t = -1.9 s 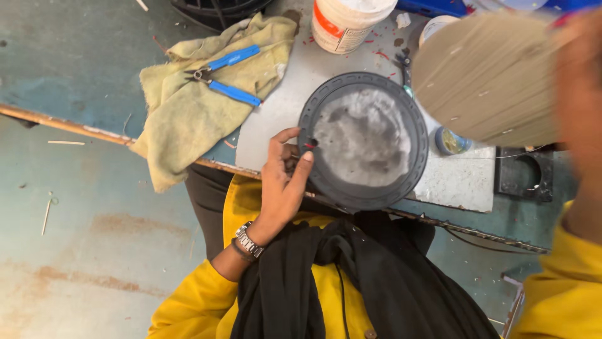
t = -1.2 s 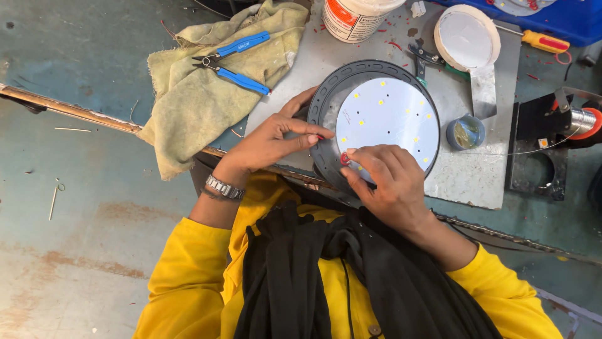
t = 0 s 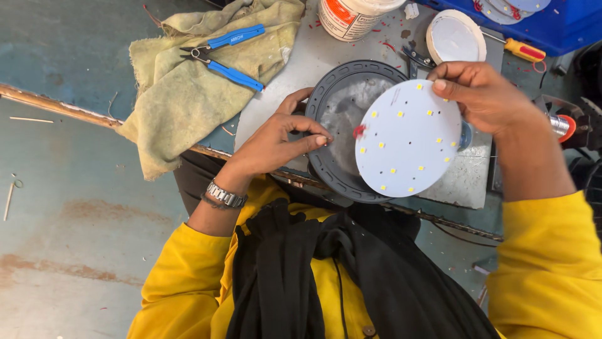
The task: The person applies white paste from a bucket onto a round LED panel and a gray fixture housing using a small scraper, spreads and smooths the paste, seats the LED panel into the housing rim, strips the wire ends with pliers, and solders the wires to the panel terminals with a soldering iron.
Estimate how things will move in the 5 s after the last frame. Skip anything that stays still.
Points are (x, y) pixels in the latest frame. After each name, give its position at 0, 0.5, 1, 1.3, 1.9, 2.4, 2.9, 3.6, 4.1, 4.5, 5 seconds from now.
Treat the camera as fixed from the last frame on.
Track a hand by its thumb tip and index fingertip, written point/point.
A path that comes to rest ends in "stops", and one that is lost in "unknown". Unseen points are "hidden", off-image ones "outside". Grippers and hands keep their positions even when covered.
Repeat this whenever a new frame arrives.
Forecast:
round white LED panel: (408, 138) (395, 135) (392, 139) (392, 148) (390, 146) (390, 144) (392, 143) (392, 144) (382, 145) (372, 133) (369, 131)
round dark gray fixture housing: (373, 131) (376, 131) (377, 132) (377, 133) (378, 134) (378, 134) (378, 134) (378, 133) (378, 132) (367, 132) (356, 135)
left hand: (323, 145)/(328, 138) (333, 135)/(330, 136) (334, 137)/(330, 138) (333, 137)/(330, 138) (334, 138)/(331, 139) (333, 138)/(328, 140) (331, 136)/(329, 136) (330, 139)/(332, 136) (315, 145)/(316, 117) (309, 147)/(311, 125) (321, 148)/(310, 119)
right hand: (432, 87)/(426, 88) (425, 86)/(420, 88) (422, 88)/(417, 91) (417, 95)/(413, 96) (413, 94)/(409, 97) (412, 94)/(408, 95) (408, 93)/(405, 94) (407, 95)/(403, 91) (400, 99)/(398, 94) (380, 82)/(384, 70) (375, 132)/(380, 106)

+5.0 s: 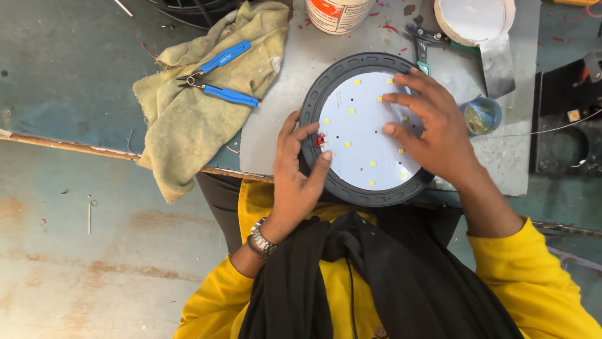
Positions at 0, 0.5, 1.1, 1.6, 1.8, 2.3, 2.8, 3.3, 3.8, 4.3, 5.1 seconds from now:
round white LED panel: (374, 131) (369, 150) stops
round dark gray fixture housing: (371, 129) (366, 147) (367, 145) (368, 147) (363, 148) (367, 145) stops
small blue flux cup: (481, 117) (481, 117) (481, 117) (481, 117) (481, 117) (472, 120) (487, 117) (337, 129) (334, 136) (332, 138) (370, 125)
left hand: (330, 152)/(314, 124) (321, 157)/(307, 132) (320, 169)/(314, 162) (312, 146)/(314, 141) (301, 153)/(304, 147) (300, 157)/(296, 153) (313, 154)/(308, 150) (323, 151)/(318, 149) (326, 149)/(319, 148) (325, 151)/(319, 150) (316, 150)/(313, 150)
right hand: (387, 126)/(389, 97) (387, 159)/(395, 129) (388, 154)/(395, 127) (409, 147)/(416, 128) (468, 131)/(496, 109) (438, 142)/(514, 93) (455, 140)/(561, 93) (354, 155)/(374, 97) (354, 160)/(375, 106) (351, 161)/(371, 109) (370, 152)/(426, 94)

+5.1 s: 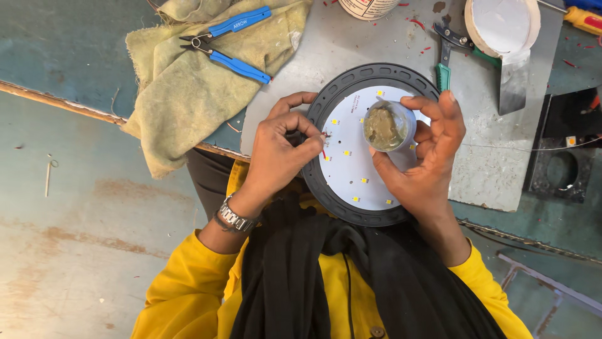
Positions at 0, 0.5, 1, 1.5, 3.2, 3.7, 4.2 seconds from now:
small blue flux cup: (388, 126) (465, 119) (490, 126) stops
left hand: (320, 142)/(316, 141) (317, 142)/(313, 141) (297, 142)/(294, 142) (297, 139)/(296, 138) (332, 114)/(322, 119) (337, 112)/(329, 114) (311, 133)/(305, 134)
right hand: (374, 151)/(448, 102) (431, 145)/(539, 115) (453, 142)/(547, 117) outside unknown

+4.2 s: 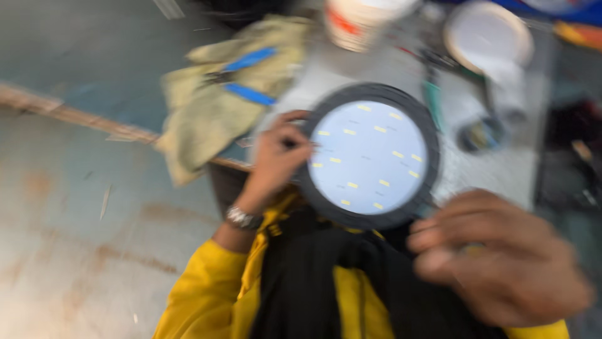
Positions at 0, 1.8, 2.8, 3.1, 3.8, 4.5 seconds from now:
blue-handled soldering iron: hidden outside (551, 212) (526, 218) (537, 218) (553, 219)
left hand: (310, 150)/(305, 150) (297, 158)/(295, 155) (291, 159)/(289, 153) stops
right hand: (435, 266)/(437, 258) outside (538, 202)/(544, 203) (507, 208)/(516, 207) (526, 212)/(533, 211) (545, 210)/(550, 213)

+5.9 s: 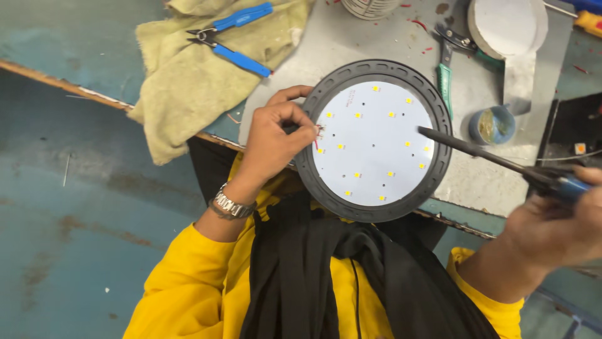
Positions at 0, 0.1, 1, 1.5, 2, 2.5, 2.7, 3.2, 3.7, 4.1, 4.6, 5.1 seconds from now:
blue-handled soldering iron: (563, 185) (533, 170) (446, 132) (453, 134) (455, 138) (438, 143) (436, 144) (449, 147) (455, 150) (480, 157) (547, 160) (511, 134)
left hand: (314, 131)/(311, 130) (314, 132)/(311, 131) (321, 131)/(312, 132) (319, 130)/(311, 133) (316, 129)/(307, 132) (318, 127)/(300, 120) (317, 129)/(298, 123) (317, 128)/(297, 123) (316, 130)/(309, 118) (309, 145)/(317, 128) (298, 156)/(302, 144) (298, 149)/(294, 142)
right hand: (588, 196)/(573, 190) (551, 175)/(546, 169) (449, 118)/(450, 127) (464, 121)/(463, 125) (463, 125)/(457, 133) (438, 130)/(437, 136) (437, 132)/(435, 139) (453, 133)/(447, 141) (461, 138)/(457, 144) (494, 156)/(496, 147) (532, 175)/(553, 156) (449, 144)/(520, 117)

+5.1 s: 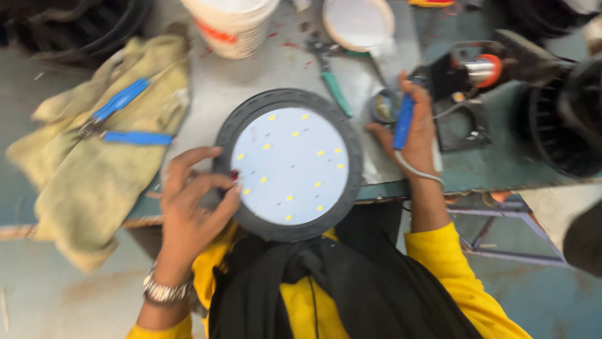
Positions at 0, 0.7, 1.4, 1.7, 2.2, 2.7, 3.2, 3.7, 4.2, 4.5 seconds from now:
small blue flux cup: (384, 106) (335, 136) (253, 166) (255, 167) (250, 172) (339, 128) (408, 114) (409, 113) (404, 111) (400, 112)
blue-handled soldering iron: (407, 102) (423, 108) (315, 131) (318, 139) (310, 147) (416, 110) (459, 113) (455, 113) (452, 109) (447, 106)
left hand: (237, 189)/(230, 184) (245, 186)/(242, 177) (253, 176)/(246, 170) (252, 177)/(246, 172) (252, 176)/(245, 171) (253, 176)/(248, 170) (244, 179)/(242, 172) stops
right hand: (368, 127)/(407, 86) (355, 154)/(419, 110) (282, 176)/(300, 147) (285, 178)/(303, 157) (280, 180)/(292, 163) (353, 144)/(409, 118) (399, 131)/(460, 109) (400, 132)/(454, 108) (399, 129)/(449, 106) (395, 132)/(444, 100)

